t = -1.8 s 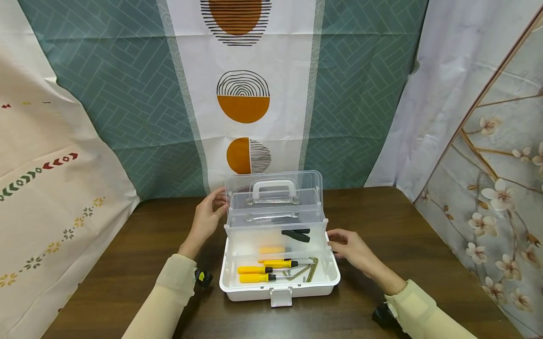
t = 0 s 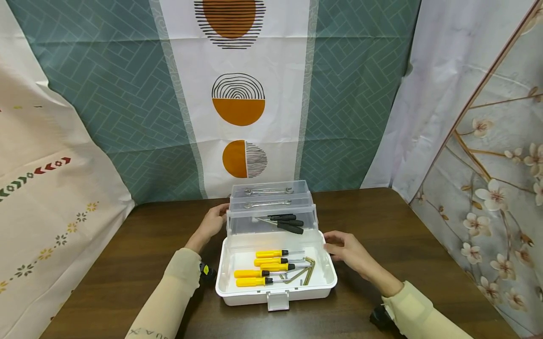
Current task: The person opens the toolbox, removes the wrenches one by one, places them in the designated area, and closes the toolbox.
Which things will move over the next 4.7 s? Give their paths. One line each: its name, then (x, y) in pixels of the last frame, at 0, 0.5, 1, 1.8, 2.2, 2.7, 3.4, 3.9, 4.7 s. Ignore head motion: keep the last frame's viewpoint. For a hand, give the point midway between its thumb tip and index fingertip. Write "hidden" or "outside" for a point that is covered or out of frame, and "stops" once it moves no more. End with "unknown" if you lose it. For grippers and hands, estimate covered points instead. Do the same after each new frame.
left hand: (226, 210) (227, 212) (227, 212) (221, 189) (225, 175) (238, 169) (255, 166) (260, 171) (265, 184)

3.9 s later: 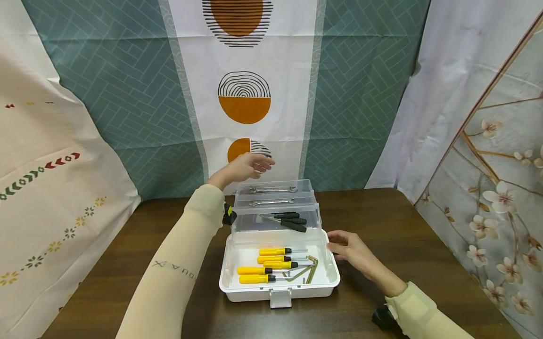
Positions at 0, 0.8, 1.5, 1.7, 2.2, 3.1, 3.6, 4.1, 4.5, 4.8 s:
larger silver wrench: (273, 190) (273, 190) (273, 190) (273, 190) (273, 191) (272, 187) (272, 187) (273, 181) (269, 177) (262, 176)
left hand: (265, 169) (269, 182) (271, 187) (271, 188) (271, 190) (270, 187) (270, 186) (270, 180) (266, 178) (259, 176)

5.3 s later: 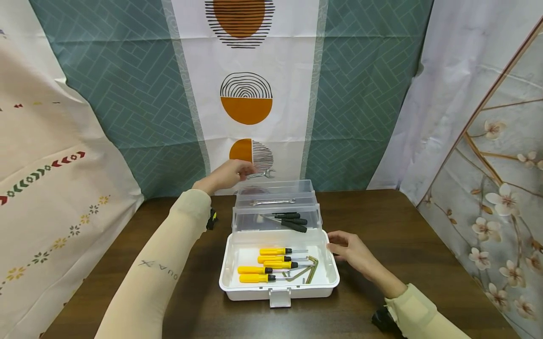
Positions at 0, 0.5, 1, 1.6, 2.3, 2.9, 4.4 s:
larger silver wrench: (251, 175) (234, 176) (223, 180) (213, 186) (206, 197) (205, 205) (207, 221)
left hand: (246, 175) (228, 176) (216, 179) (203, 185) (196, 198) (195, 205) (197, 221)

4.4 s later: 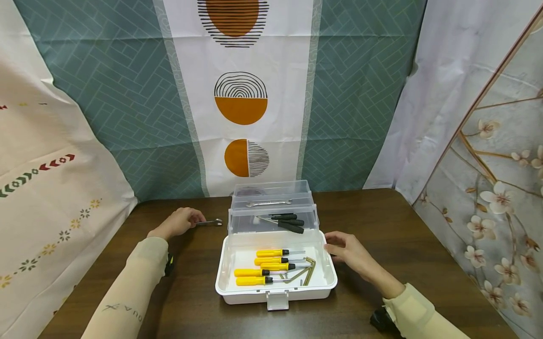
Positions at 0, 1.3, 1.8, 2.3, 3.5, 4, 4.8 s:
larger silver wrench: (202, 223) (200, 232) (201, 233) (196, 237) stops
left hand: (192, 223) (193, 229) (196, 228) (206, 211) (239, 187) (254, 191) (263, 196)

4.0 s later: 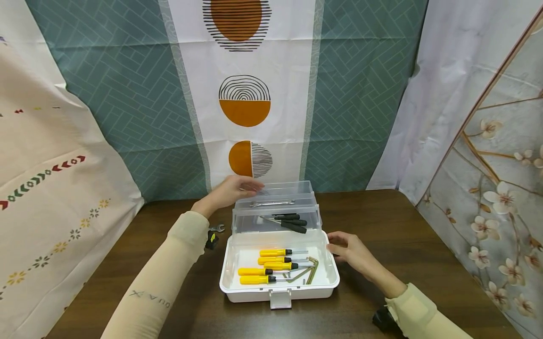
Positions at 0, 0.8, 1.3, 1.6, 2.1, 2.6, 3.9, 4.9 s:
smaller silver wrench: (273, 203) (273, 203) (273, 203) (273, 203) (273, 203) (274, 204) (273, 201) (258, 191)
left hand: (257, 191) (266, 196) (269, 201) (269, 203) (269, 204) (269, 205) (270, 202) (252, 192)

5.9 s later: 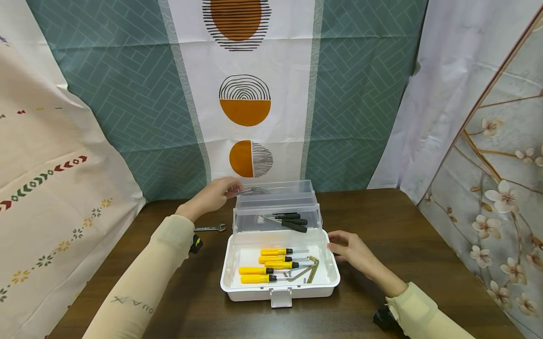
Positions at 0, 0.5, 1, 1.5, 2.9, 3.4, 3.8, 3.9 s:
smaller silver wrench: (240, 192) (234, 193) (219, 196) (212, 201) (199, 233) (201, 236) stops
left hand: (231, 192) (226, 193) (213, 197) (202, 204) (197, 233) (198, 238) stops

